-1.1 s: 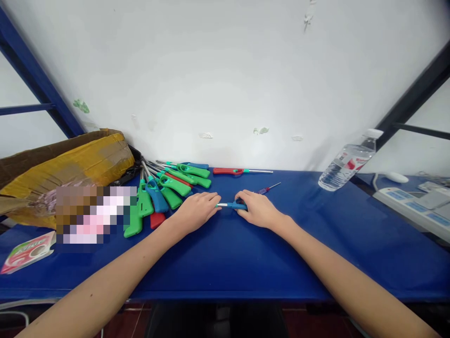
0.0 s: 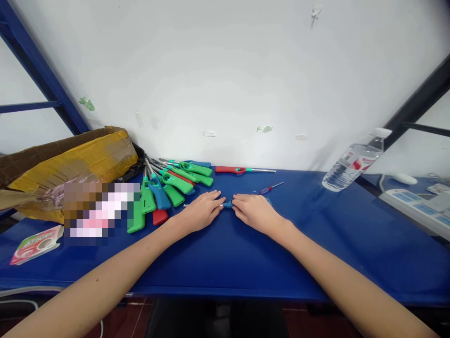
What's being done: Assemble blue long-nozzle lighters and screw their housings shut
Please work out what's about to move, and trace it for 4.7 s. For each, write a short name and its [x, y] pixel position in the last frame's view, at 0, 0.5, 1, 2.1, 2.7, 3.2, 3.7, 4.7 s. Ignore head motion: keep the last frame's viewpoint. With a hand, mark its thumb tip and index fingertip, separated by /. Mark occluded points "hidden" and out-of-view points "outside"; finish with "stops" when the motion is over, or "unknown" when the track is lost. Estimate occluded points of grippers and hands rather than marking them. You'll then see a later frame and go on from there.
blue lighter housing half (cover): [229, 205] [246, 203] [247, 203] [245, 200] [247, 201] [241, 189] [249, 176] [270, 173]
lighter mechanism with long metal nozzle: [225, 206] [225, 204] [225, 203] [225, 203] [225, 204] [235, 204] [239, 200] [241, 201]
right hand: [235, 207]/[233, 208] [238, 208]/[234, 207] [239, 205]/[235, 208] [231, 204]/[231, 203] [231, 205]/[229, 204] [237, 191]/[232, 192] [246, 179]/[244, 177] [271, 171]/[272, 160]

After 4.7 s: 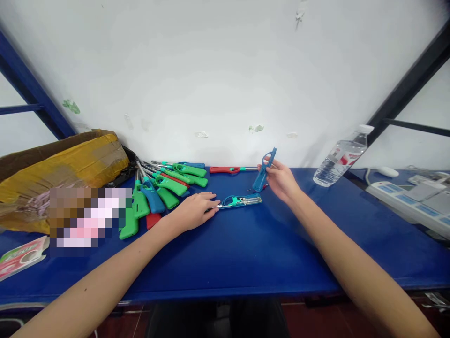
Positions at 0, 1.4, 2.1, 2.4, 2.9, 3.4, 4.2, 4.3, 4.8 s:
blue lighter housing half (cover): [263, 172] [235, 180] stops
lighter mechanism with long metal nozzle: [236, 201] [245, 202] [245, 202] [245, 202] [245, 202] [239, 202] stops
small red and blue screwdriver: hidden [261, 189] [262, 188] [261, 189] [264, 187] [272, 162] [258, 182] [259, 181] [261, 179]
right hand: [264, 169]/[264, 159] [267, 190]/[259, 188] [264, 190]/[257, 186] [263, 192]/[257, 189] [263, 189]/[260, 186] [268, 157]/[264, 162] [263, 161]/[251, 160] [267, 159]/[253, 159] [273, 155]/[255, 162]

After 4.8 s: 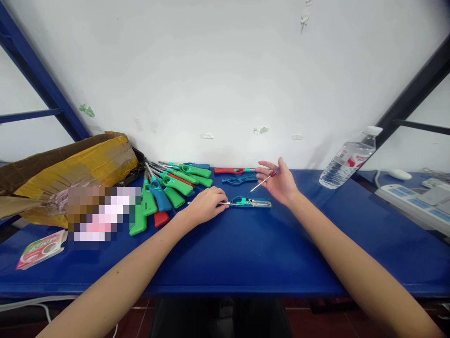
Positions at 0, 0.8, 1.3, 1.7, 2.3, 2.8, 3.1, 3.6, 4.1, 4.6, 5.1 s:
blue lighter housing half (base): [249, 205] [250, 205] [249, 205] [249, 204] [240, 204] stops
lighter mechanism with long metal nozzle: [245, 201] [245, 201] [245, 201] [245, 201] [243, 202] [245, 200] [245, 200] [244, 195] stops
small red and blue screwdriver: [266, 179] [269, 177] [265, 185] [264, 185] [277, 187] stops
right hand: [278, 156]/[260, 163] [265, 177]/[270, 182] [261, 186]/[265, 186] [262, 181]/[263, 180] [246, 205]/[242, 200] [247, 204]/[245, 201] [247, 203]/[245, 200] [247, 197]/[244, 193] [244, 192]/[242, 191] [244, 190]/[242, 188] [248, 190]/[243, 189]

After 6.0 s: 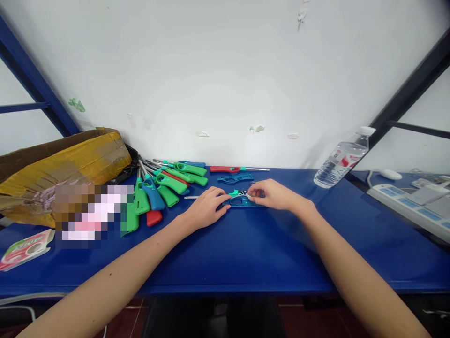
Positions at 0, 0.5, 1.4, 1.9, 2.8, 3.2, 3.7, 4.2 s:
blue lighter housing half (cover): [236, 177] [236, 177] [236, 177] [236, 177] [236, 177] [232, 181] [231, 179] [239, 194]
blue lighter housing half (base): [242, 204] [242, 203] [238, 207] [238, 207] [243, 207] [243, 205] [243, 201] [235, 188]
lighter mechanism with long metal nozzle: [237, 194] [236, 194] [236, 194] [235, 194] [237, 194] [235, 193] [235, 193] [229, 188]
left hand: [229, 206]/[234, 199] [228, 203]/[228, 199] [223, 199]/[223, 196] [218, 193]/[216, 182] [233, 214]/[234, 200] [231, 212]/[231, 202] [230, 206]/[231, 197] [228, 200]/[228, 192]
right hand: [251, 199]/[248, 199] [249, 195]/[244, 194] [253, 202]/[247, 195] [251, 198]/[245, 188] [254, 186]/[249, 183] [237, 180]/[231, 173] [238, 181]/[231, 180] [246, 197]/[241, 192]

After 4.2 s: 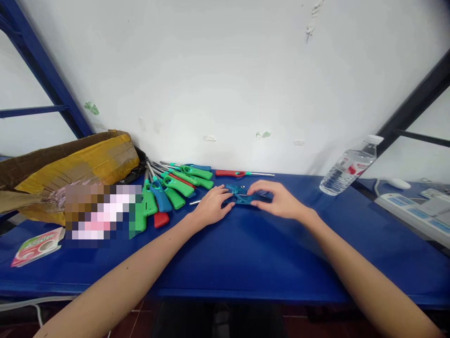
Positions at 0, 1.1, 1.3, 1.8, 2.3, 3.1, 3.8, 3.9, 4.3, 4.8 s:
blue lighter housing half (cover): [246, 198] [246, 215] [247, 216] [246, 216] [247, 216] [248, 210] stops
blue lighter housing half (base): [240, 192] [246, 202] [246, 202] [245, 203] [246, 204] [247, 199] [242, 199] stops
left hand: [233, 204]/[234, 196] [232, 219]/[236, 211] [232, 212]/[235, 204] [228, 204]/[229, 195] [237, 223]/[239, 208] [238, 214]/[239, 199] [231, 210]/[233, 197] [232, 210]/[233, 197] [232, 208]/[232, 198] [226, 199]/[226, 193]
right hand: [253, 201]/[248, 196] [265, 191]/[265, 195] [266, 193]/[265, 197] [263, 198]/[261, 200] [259, 196]/[253, 197] [264, 191]/[261, 193] [257, 206]/[251, 207] [257, 207]/[251, 207] [257, 206]/[251, 207] [260, 194]/[256, 193]

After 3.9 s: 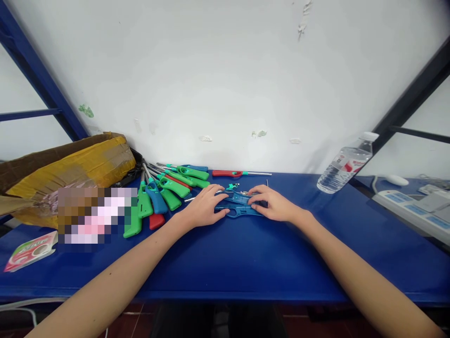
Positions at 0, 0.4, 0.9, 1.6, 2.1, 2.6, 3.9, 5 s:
left hand: [229, 211]/[230, 197] [229, 208]/[228, 198] [222, 199]/[223, 193] [216, 196]/[221, 193] [217, 196]/[221, 193] [218, 197]/[221, 193] [216, 196]/[221, 192] [213, 196]/[220, 192]
right hand: [254, 207]/[248, 207] [254, 206]/[248, 207] [257, 194]/[253, 193] [256, 196]/[249, 193] [254, 197]/[251, 197] [255, 195]/[253, 195] [254, 196]/[248, 193] [253, 202]/[247, 198]

